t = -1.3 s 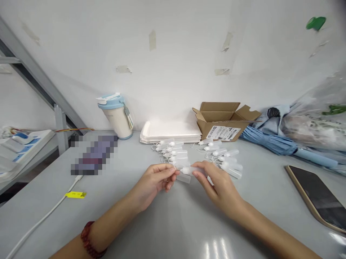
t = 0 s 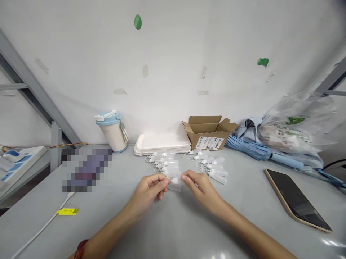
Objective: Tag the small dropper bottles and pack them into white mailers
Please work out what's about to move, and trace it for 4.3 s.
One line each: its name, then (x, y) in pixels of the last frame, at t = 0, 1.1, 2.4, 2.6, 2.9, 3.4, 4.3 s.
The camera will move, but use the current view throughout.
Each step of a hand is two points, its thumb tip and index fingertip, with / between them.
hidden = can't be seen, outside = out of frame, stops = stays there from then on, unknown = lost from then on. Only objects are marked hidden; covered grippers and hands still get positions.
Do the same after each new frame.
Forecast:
small translucent dropper bottle: (178, 181) (171, 165) stops
small translucent dropper bottle: (196, 151) (196, 151) (196, 153) (196, 154) (192, 151) (184, 179) (183, 183)
left hand: (169, 178)/(167, 189) (161, 170)/(162, 173) (154, 168)/(158, 164) (152, 167)/(157, 166) (151, 168)/(156, 166) (172, 185)/(174, 193) (172, 183)/(178, 191)
right hand: (183, 176)/(183, 186) (191, 163)/(188, 159) (196, 153)/(190, 153) (197, 155)/(191, 154) (193, 154)/(187, 153) (186, 180)/(179, 175) (183, 186)/(176, 180)

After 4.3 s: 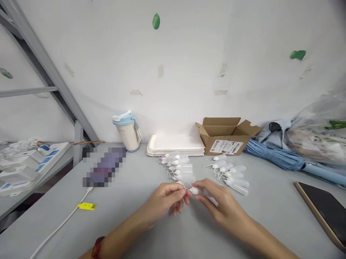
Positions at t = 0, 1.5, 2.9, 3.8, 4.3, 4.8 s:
small translucent dropper bottle: (201, 191) (199, 194) (196, 203) (194, 187) (194, 189) (193, 191)
left hand: (188, 189)/(193, 199) (183, 189)/(189, 200) (185, 199)/(188, 214) (180, 184)/(181, 190) (182, 184)/(180, 194) (182, 186)/(180, 196)
right hand: (200, 194)/(192, 187) (197, 196)/(190, 188) (208, 207)/(189, 208) (200, 193)/(194, 183) (202, 192)/(193, 185) (199, 195)/(192, 189)

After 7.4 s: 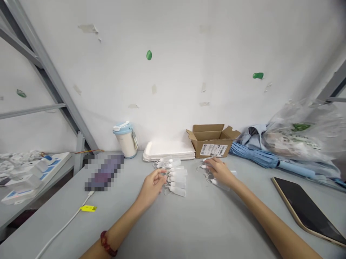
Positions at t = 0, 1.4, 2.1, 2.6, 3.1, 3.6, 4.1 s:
small translucent dropper bottle: (208, 166) (189, 178) (186, 183) stops
left hand: (168, 175)/(168, 172) (176, 184)/(178, 187) (174, 180)/(174, 192) (174, 181)/(174, 194) (174, 181)/(174, 194) (174, 181)/(176, 189) (174, 181)/(178, 189)
right hand: (209, 165)/(204, 163) (190, 179)/(183, 177) (187, 185)/(180, 182) stops

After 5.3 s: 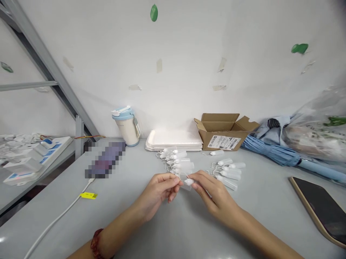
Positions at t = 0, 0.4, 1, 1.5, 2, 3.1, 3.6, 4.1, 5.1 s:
small translucent dropper bottle: (194, 182) (193, 186) (191, 188) (184, 164) (185, 165) hidden hidden hidden hidden
small translucent dropper bottle: (217, 153) (217, 153) (217, 153) (217, 153) (218, 153) (197, 173) (194, 179) (194, 180) (195, 184)
left hand: (180, 177)/(182, 187) (181, 183)/(179, 194) (183, 187)/(180, 197) (175, 166)/(175, 172) (171, 160)/(166, 152) (179, 176)/(182, 175) (180, 175)/(182, 186) (181, 176)/(182, 187) (185, 185)/(185, 189)
right hand: (195, 185)/(186, 180) (193, 187)/(184, 185) (190, 190)/(183, 191) (219, 150)/(214, 146) (222, 156)/(214, 151) (197, 171)/(194, 176) (191, 176)/(191, 183) (191, 178)/(192, 187) (191, 178)/(195, 190)

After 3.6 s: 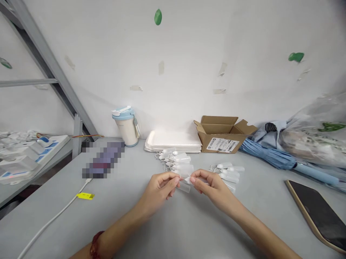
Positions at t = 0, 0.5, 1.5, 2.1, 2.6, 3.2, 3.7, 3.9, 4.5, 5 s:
small translucent dropper bottle: (194, 181) (193, 182) (194, 186) (193, 187) (180, 154) stops
small translucent dropper bottle: (224, 165) (224, 165) (224, 165) (224, 165) (224, 165) (224, 166) (220, 164) (221, 164) (220, 162) (202, 172)
left hand: (179, 177)/(181, 187) (180, 178)/(181, 189) (184, 187)/(184, 191) (184, 188)/(181, 197) (167, 156)/(170, 156) (166, 170)/(170, 166) (166, 168)/(168, 165) (166, 168)/(168, 167) (168, 170)/(170, 170) (177, 173)/(180, 172)
right hand: (190, 177)/(191, 185) (190, 180)/(191, 189) (190, 179)/(194, 191) (192, 181)/(193, 190) (224, 160)/(223, 163) (231, 167)/(222, 164) (223, 166)/(217, 162) (221, 166)/(217, 162) (217, 162)/(213, 158) (201, 174)/(195, 168)

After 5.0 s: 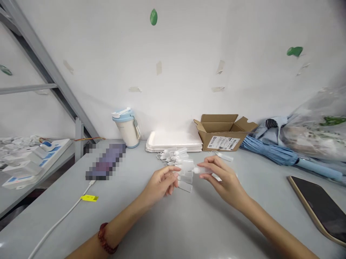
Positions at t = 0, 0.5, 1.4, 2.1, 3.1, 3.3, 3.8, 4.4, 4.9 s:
small translucent dropper bottle: (202, 170) (195, 176) (193, 181) (196, 179) (180, 157) (186, 163) stops
small translucent dropper bottle: (225, 157) (225, 157) (225, 157) (225, 157) (225, 157) (225, 154) (224, 156) (196, 173) (196, 174)
left hand: (178, 173)/(182, 171) (182, 176)/(181, 187) (183, 178)/(181, 188) (181, 175)/(182, 185) (168, 159)/(167, 167) (171, 158)/(170, 155) (166, 164)/(165, 160) (177, 172)/(182, 176) (179, 174)/(182, 182)
right hand: (202, 172)/(196, 167) (196, 179)/(192, 174) (195, 184)/(190, 179) (196, 183)/(191, 177) (221, 154)/(218, 151) (225, 156)/(220, 152) (227, 159)/(221, 155) (203, 175)/(197, 170) (202, 176)/(196, 170)

